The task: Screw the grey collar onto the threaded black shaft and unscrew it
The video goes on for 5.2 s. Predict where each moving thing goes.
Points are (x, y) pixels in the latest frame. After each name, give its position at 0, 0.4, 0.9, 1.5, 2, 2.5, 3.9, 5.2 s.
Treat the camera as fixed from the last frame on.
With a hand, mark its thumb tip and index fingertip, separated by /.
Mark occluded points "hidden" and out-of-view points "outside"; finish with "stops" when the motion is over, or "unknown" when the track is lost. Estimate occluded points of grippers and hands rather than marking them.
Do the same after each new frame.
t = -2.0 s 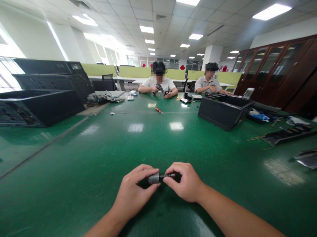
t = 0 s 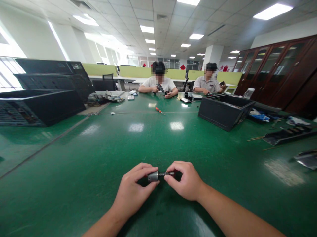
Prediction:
grey metal collar with black shaft: (154, 176) (153, 177) (154, 175) (153, 175) (153, 175) (152, 174) (151, 174) (148, 171)
small dark coil spring: (167, 174) (167, 173) (169, 172) (169, 172) (170, 171) (171, 170) (174, 169) (186, 166)
left hand: (156, 179)/(159, 171) (156, 179)/(159, 171) (155, 178)/(159, 170) (155, 177)/(158, 169) (154, 178)/(157, 170) (154, 177)/(157, 169) (153, 176)/(155, 167) (154, 174)/(150, 166)
right hand: (166, 177)/(167, 178) (166, 177)/(167, 177) (167, 175)/(168, 177) (167, 175)/(168, 176) (169, 174)/(169, 176) (169, 174)/(170, 175) (171, 172)/(171, 174) (178, 165)/(182, 172)

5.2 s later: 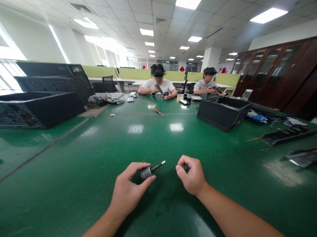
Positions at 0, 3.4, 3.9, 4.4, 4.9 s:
grey metal collar with black shaft: (148, 172) (130, 181) (155, 179) stops
small dark coil spring: (184, 167) hidden (163, 176) (166, 176) (166, 177)
left hand: (153, 175)/(150, 167) (146, 181)/(142, 167) (161, 183)/(163, 169) (160, 180)/(159, 176) (159, 181)/(159, 177)
right hand: (177, 166)/(181, 173) (172, 175)/(168, 160) (174, 185)/(165, 167) (167, 184)/(163, 174) (163, 182)/(161, 179)

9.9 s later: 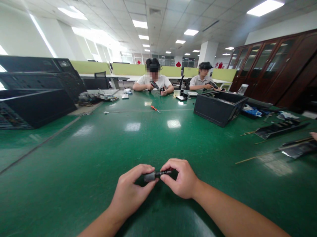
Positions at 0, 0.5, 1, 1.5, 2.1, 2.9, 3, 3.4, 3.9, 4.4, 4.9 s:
left hand: (155, 178)/(153, 173) (155, 178)/(153, 173) (155, 177)/(153, 173) (155, 177)/(153, 173) (154, 177)/(153, 172) (153, 176)/(152, 171) (153, 176)/(152, 171) (152, 176)/(151, 170) (151, 175)/(150, 169) stops

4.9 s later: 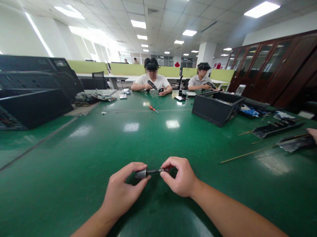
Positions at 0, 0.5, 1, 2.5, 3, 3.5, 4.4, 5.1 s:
grey metal collar with black shaft: (143, 174) (142, 174) (141, 173) (117, 164) hidden hidden hidden hidden
small dark coil spring: (164, 170) (164, 169) (165, 169) (179, 159) (172, 158) (153, 186) hidden hidden
left hand: (147, 175)/(146, 169) (146, 175)/(145, 169) (146, 174)/(144, 168) (121, 166)/(118, 161) unknown
right hand: (163, 173)/(162, 173) (163, 173)/(162, 173) (163, 172)/(162, 172) (180, 145)/(181, 163) (171, 147)/(172, 161) (155, 176)/(149, 188) (164, 155)/(147, 167) (165, 152)/(153, 163)

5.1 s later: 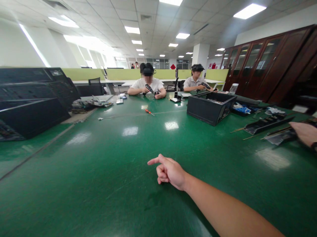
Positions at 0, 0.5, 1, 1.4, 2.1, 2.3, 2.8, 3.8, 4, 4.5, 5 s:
grey metal collar with black shaft: hidden hidden (122, 189) (146, 174) (147, 178) stops
small dark coil spring: hidden hidden (125, 183) (154, 171) (157, 174) stops
right hand: (158, 154)/(147, 165) (156, 156)/(147, 165) (155, 181)/(150, 164) (154, 187)/(151, 168) (156, 180)/(154, 177) stops

